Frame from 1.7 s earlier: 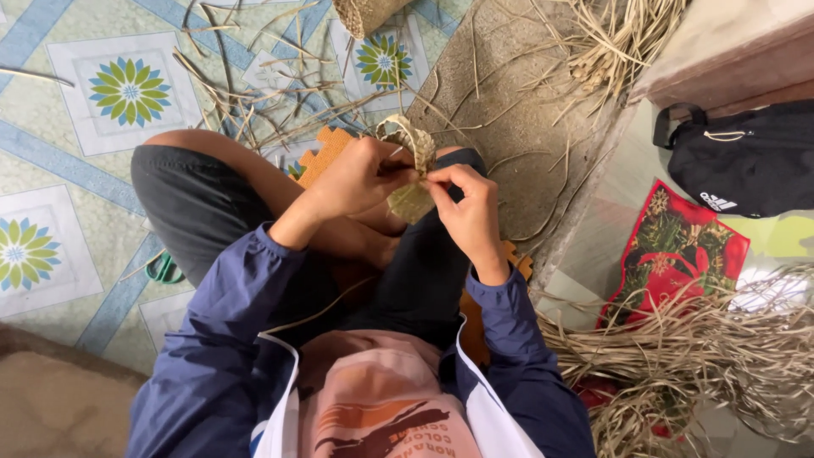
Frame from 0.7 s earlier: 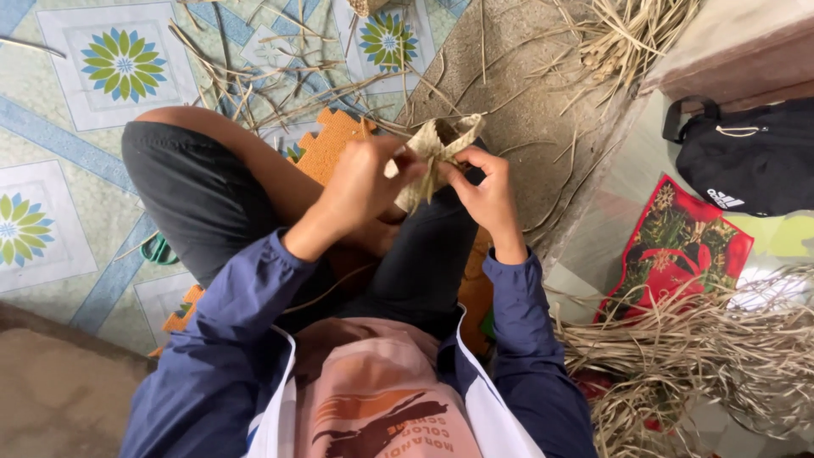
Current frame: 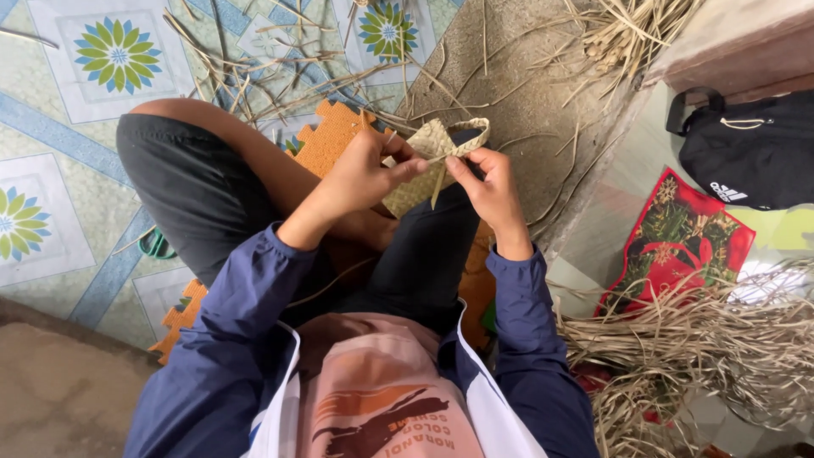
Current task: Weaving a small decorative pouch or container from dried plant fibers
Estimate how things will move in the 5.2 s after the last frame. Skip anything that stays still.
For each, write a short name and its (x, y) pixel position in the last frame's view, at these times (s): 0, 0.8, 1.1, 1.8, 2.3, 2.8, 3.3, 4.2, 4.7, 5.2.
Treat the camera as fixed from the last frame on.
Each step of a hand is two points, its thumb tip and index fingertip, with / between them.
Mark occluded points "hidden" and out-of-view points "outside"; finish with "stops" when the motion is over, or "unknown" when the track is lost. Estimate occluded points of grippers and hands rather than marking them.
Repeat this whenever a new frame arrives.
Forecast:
small woven fiber pouch with handle: (421, 168) (421, 183) (419, 184) (422, 201) (417, 203) (418, 199) (435, 185) (442, 193) (440, 199) (444, 201)
right hand: (444, 157)/(443, 170) (439, 159)/(445, 171) (434, 164)/(444, 171) (433, 163)/(438, 168) (436, 164)/(438, 171) (435, 173)/(442, 161) (446, 170)/(453, 174) (446, 163)/(458, 171) (434, 166)/(448, 172) (441, 161)/(453, 169)

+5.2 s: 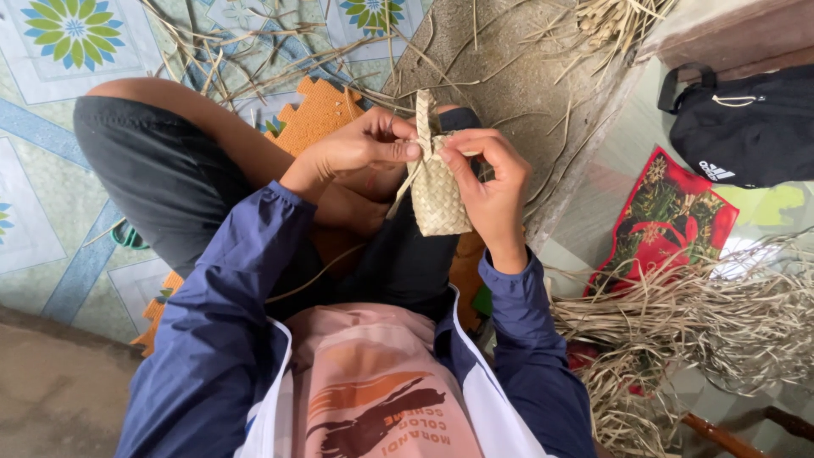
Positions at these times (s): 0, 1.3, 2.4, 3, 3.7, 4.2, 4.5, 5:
small woven fiber pouch with handle: (439, 188) (431, 136) (422, 150) (424, 147) (427, 163) (431, 164) stops
left hand: (420, 153)/(420, 163) (434, 176)/(426, 175) (419, 198)/(426, 190) (411, 173)/(420, 175) (429, 182)/(423, 180) (436, 188)/(429, 185) (436, 188)/(431, 186) (429, 188)/(433, 189)
right hand: (437, 146)/(450, 156) (452, 155)/(460, 151) (438, 152)/(444, 169) (438, 154)/(442, 172) (464, 204)/(468, 197) (443, 161)/(442, 166) (454, 174)/(462, 173) (471, 178)/(479, 174)

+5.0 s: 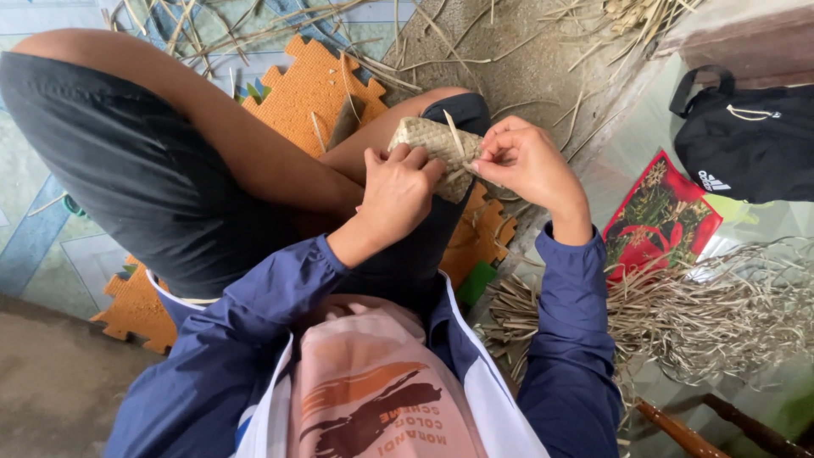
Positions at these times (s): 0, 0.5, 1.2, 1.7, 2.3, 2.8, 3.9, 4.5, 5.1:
small woven fiber pouch with handle: (440, 150) (438, 152) (448, 145) (439, 134) (446, 137) (445, 129) (437, 158) (419, 175) (414, 173)
pink-handled needle tool: hidden (400, 189) (392, 181) (385, 174) (394, 184) hidden hidden (407, 128) hidden
left hand: (430, 175)/(435, 176) (426, 178)/(436, 177) (425, 165)/(421, 163) (433, 164)/(433, 156) (452, 183)/(441, 187) (446, 178)/(438, 175) (448, 146)/(438, 142) (439, 151)/(439, 137) (424, 150)/(421, 141)
right hand: (477, 168)/(485, 164) (472, 171)/(478, 167) (493, 155)/(524, 142) (459, 154)/(487, 123) (470, 146)/(497, 115) (457, 147)/(463, 136) (451, 158)/(454, 151) (447, 157)/(460, 139) (433, 153)/(445, 135)

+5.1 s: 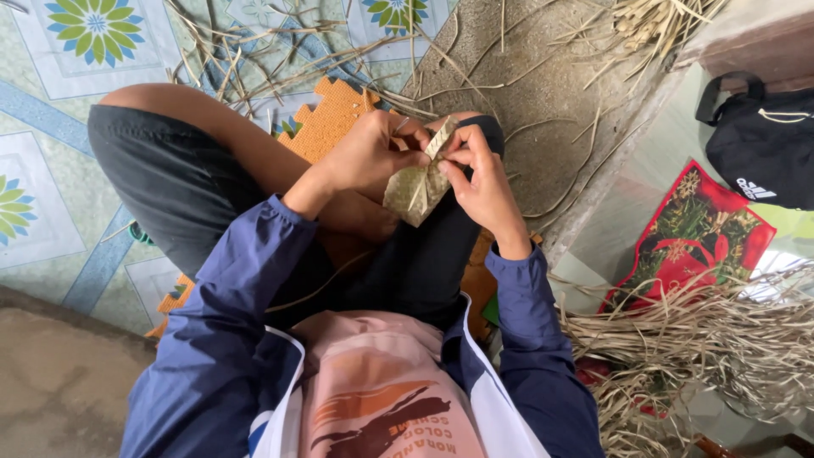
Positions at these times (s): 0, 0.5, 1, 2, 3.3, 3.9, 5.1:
small woven fiber pouch with handle: (418, 186) (414, 193) (415, 192) (428, 152) (427, 155) (439, 149) (444, 147)
left hand: (427, 164)/(424, 157) (424, 181)/(427, 166) (419, 177)/(429, 146) (437, 183)/(438, 174) (434, 170)/(436, 173) (451, 170)/(450, 170) (452, 184)/(450, 172)
right hand: (436, 167)/(445, 149) (441, 170)/(445, 166) (434, 193)/(442, 192) (459, 159)/(463, 155) (458, 165)/(463, 162) (469, 145)/(470, 146) (462, 139)/(462, 133)

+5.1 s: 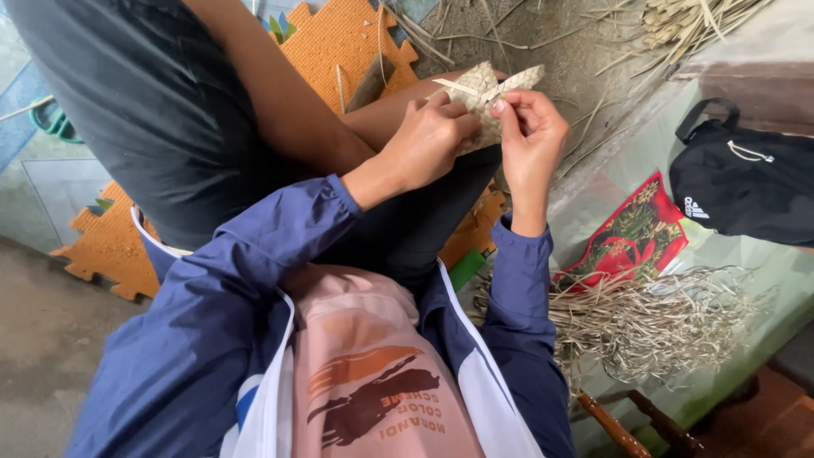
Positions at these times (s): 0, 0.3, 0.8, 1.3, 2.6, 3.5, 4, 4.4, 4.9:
small woven fiber pouch with handle: (473, 104) (471, 102) (470, 101) (474, 101) (458, 143) (459, 147) (457, 151) stops
pink-handled needle tool: hidden hidden hidden (428, 141) (454, 77) (459, 84) (462, 88) stops
left hand: (466, 149)/(469, 135) (471, 144)/(468, 141) (474, 142)/(467, 145) (474, 141)/(470, 145) (482, 101)/(491, 104) (485, 105)/(489, 108) (489, 112)/(492, 111) stops
right hand: (498, 102)/(501, 95) (495, 104)/(502, 98) (496, 102)/(503, 101) (503, 100)/(506, 99) (502, 122)/(505, 116) (492, 126)/(497, 121) (492, 135)/(498, 129) (498, 130)/(502, 127) (494, 150)/(498, 139)

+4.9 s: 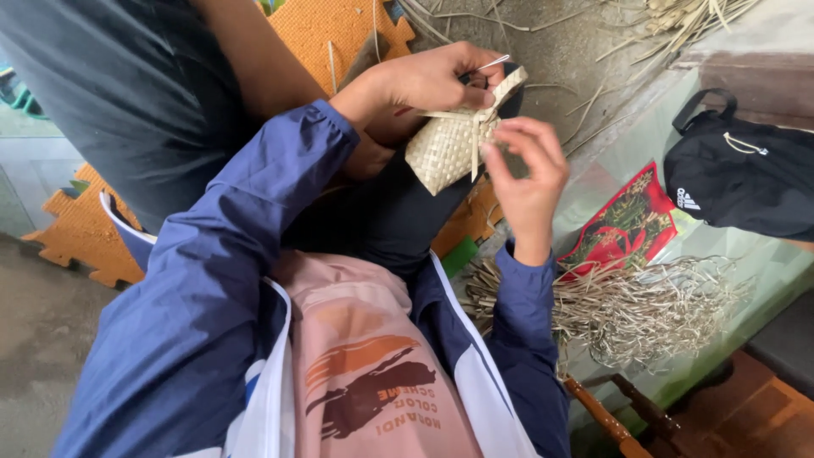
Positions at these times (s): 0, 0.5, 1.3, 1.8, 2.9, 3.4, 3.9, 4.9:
small woven fiber pouch with handle: (450, 146) (449, 151) (448, 154) (443, 155) (429, 162) (436, 157) (453, 136) (451, 147)
pink-handled needle tool: (459, 80) (460, 85) (461, 87) (466, 95) (437, 108) (411, 116) (399, 171) (405, 127)
left hand: (488, 102)/(490, 101) (483, 109)/(485, 105) (477, 110)/(477, 115) (477, 136)/(480, 122) (464, 136)/(475, 129) (454, 146)/(445, 125) (452, 177)/(459, 159) (454, 147)/(438, 138)
right hand: (491, 143)/(496, 131) (489, 137)/(487, 131) (480, 162)/(479, 162) (473, 162)/(473, 159) (455, 185)/(462, 188) (468, 159)/(466, 156) (479, 140)/(476, 151) (474, 145)/(476, 142)

